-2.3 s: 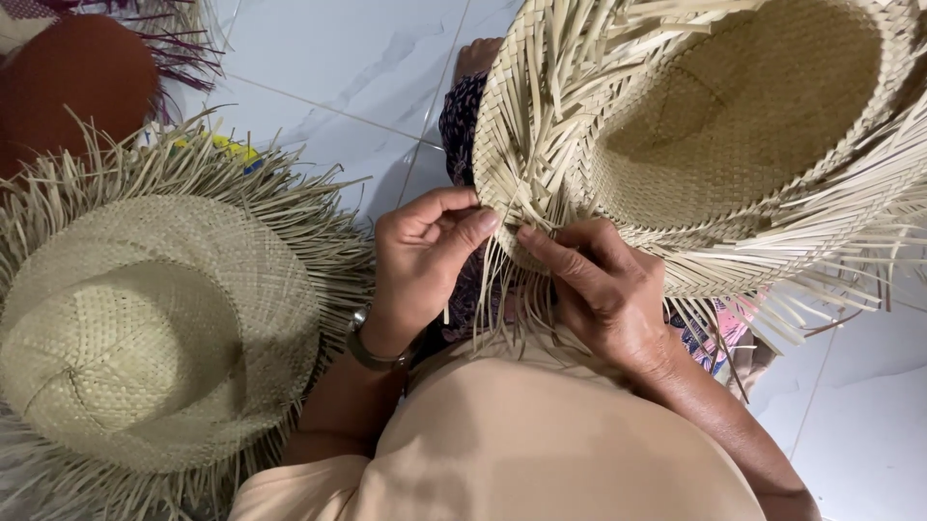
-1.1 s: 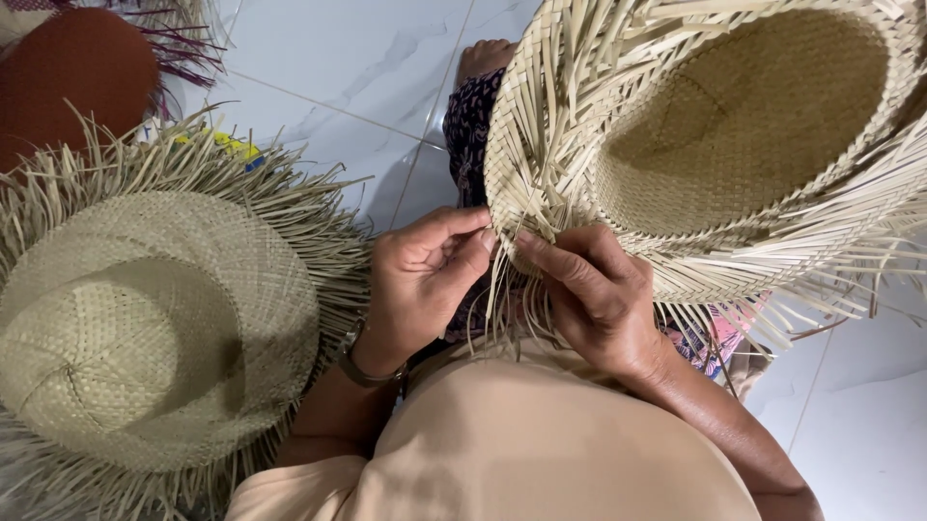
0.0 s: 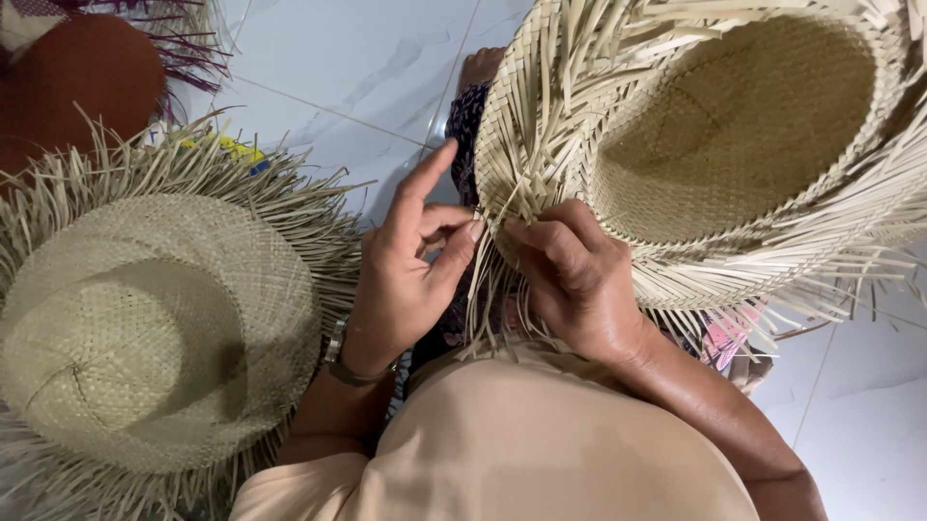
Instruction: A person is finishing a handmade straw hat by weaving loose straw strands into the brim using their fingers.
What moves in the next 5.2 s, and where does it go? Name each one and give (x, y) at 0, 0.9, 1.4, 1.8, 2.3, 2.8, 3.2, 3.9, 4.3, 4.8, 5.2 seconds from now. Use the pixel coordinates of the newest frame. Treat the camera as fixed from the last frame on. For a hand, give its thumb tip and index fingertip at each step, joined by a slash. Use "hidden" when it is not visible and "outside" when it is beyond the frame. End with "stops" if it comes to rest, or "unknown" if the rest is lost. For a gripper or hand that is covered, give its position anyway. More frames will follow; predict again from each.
left hand: (473, 232)/(446, 147) (475, 218)/(488, 211) (318, 381)/(355, 378) (461, 218)/(476, 211) (409, 375)/(383, 374) (460, 232)/(472, 224) (459, 269)/(472, 266) (460, 213)/(467, 203) (464, 213)/(472, 204) (484, 220)/(478, 213) (485, 203)/(472, 216)

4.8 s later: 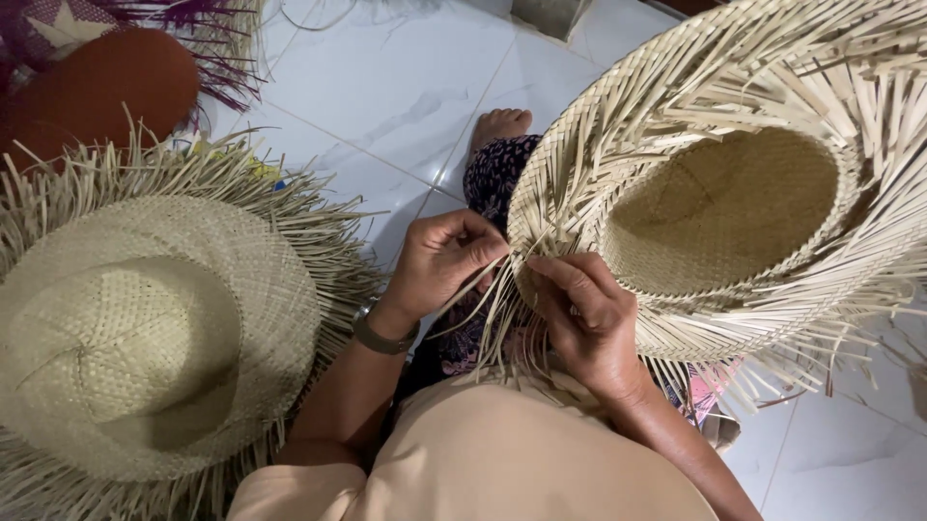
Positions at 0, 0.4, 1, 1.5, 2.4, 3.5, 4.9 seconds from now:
unfinished straw hat with folded strands on its brim: (718, 211) (708, 204) (695, 200) (692, 201) (686, 197) (694, 209) (701, 210)
left hand: (509, 252)/(503, 246) (514, 236)/(500, 246) (507, 242)/(504, 248) (502, 247)/(500, 247) (502, 246)/(496, 251) (508, 257)/(507, 249) (463, 338)/(472, 297)
right hand: (540, 279)/(533, 262) (540, 276)/(523, 257) (571, 314)/(534, 263) (590, 321)/(553, 283) (594, 347)/(578, 368) (547, 296)/(524, 273) (524, 274)/(518, 259)

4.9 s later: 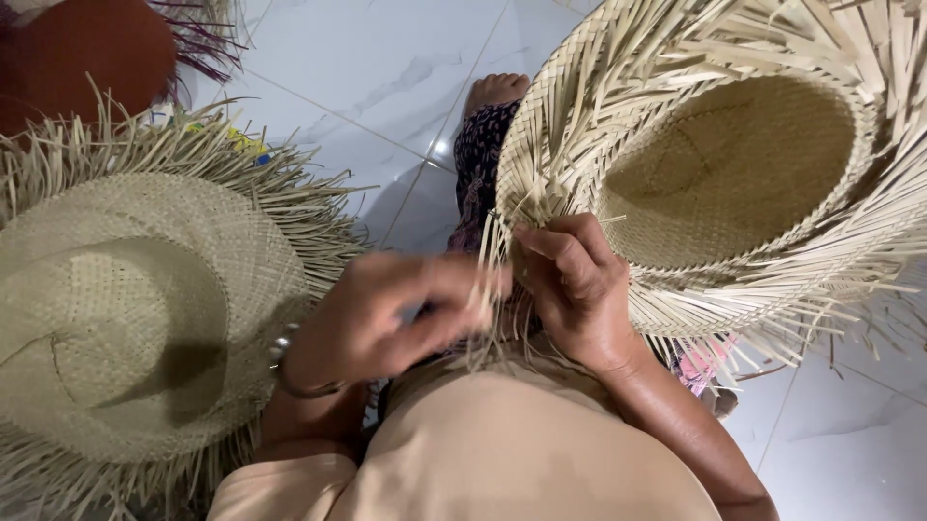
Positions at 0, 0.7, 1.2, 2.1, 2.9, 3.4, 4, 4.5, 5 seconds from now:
left hand: (461, 318)/(470, 275) (491, 230)/(500, 227) (460, 230)/(472, 234) (486, 218)/(491, 205) (484, 214)/(491, 199) (508, 215)/(486, 184) (516, 245)/(506, 248) (499, 219)/(498, 226) (505, 220)/(504, 220)
right hand: (524, 250)/(518, 234) (523, 247)/(523, 234) (523, 247)/(523, 236) (532, 242)/(521, 226) (532, 241)/(520, 228) (528, 244)/(517, 226) (533, 250)/(522, 226) (564, 271)/(520, 227) (598, 303)/(559, 257)

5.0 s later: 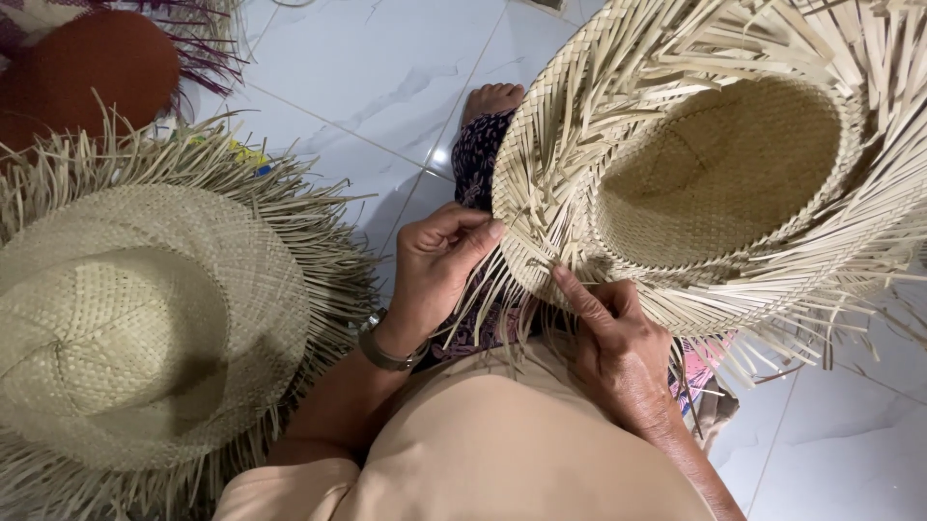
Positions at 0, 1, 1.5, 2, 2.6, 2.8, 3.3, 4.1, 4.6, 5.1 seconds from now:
unfinished straw hat with folded strands on its brim: (707, 178) (707, 190) (712, 188) (704, 188) (707, 187) (707, 187) (705, 190) (698, 185) (697, 185) (716, 198)
left hand: (504, 230)/(503, 229) (516, 253)/(502, 256) (501, 247)/(502, 221) (508, 243)/(507, 224) (505, 241)/(503, 227) (504, 240)/(502, 228) (508, 240)/(504, 229) (431, 375)/(481, 376) (460, 352)/(501, 369) (541, 327)/(550, 315)
right hand: (597, 311)/(558, 266) (611, 312)/(586, 280) (563, 291)/(538, 264) (556, 283)/(531, 258) (555, 283)/(532, 255) (557, 280)/(530, 254) (546, 278)/(525, 253) (543, 273)/(523, 256) (544, 269)/(526, 252) (549, 277)/(544, 258)

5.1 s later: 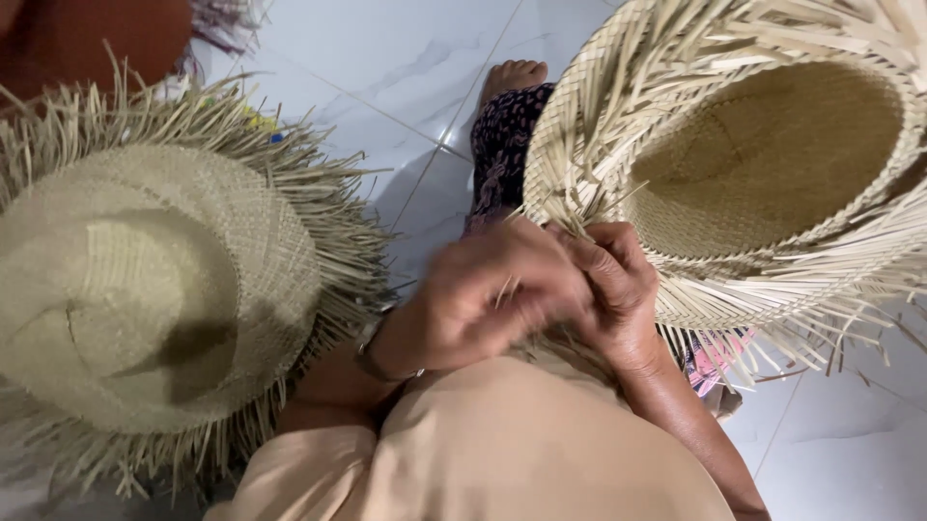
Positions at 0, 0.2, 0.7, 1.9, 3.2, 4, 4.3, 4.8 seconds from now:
left hand: (555, 298)/(565, 286) (518, 211)/(503, 166) (511, 228)/(520, 204) (511, 230)/(525, 201) (485, 333)/(504, 311) (509, 228)/(518, 224) (429, 322)/(434, 315) (489, 212)/(508, 207)
right hand: (560, 253)/(556, 232) (558, 258)/(545, 235) (569, 261)/(538, 235) (579, 255)/(540, 225) (541, 240)/(539, 226) (543, 248)/(542, 229) (545, 239)/(539, 227) (547, 237)/(540, 224)

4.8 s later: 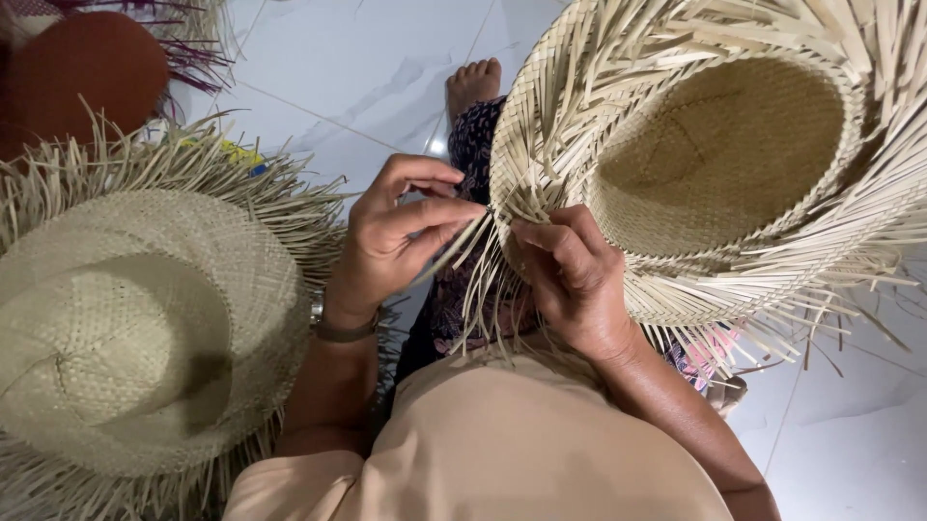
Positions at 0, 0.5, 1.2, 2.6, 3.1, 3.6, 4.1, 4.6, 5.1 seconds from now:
left hand: (465, 221)/(481, 215) (452, 271)/(461, 271) (481, 224)/(493, 217) (478, 216)/(486, 205) (483, 216)/(485, 206) (510, 216)/(477, 178) (515, 232)/(516, 235) (503, 219)/(503, 209) (495, 216)/(498, 218)
right hand: (526, 240)/(517, 229) (525, 243)/(519, 233) (526, 241)/(520, 232) (527, 239)/(516, 228) (527, 241)/(519, 229) (521, 245)/(512, 225) (530, 249)/(519, 226) (535, 255)/(512, 224) (589, 294)/(550, 253)

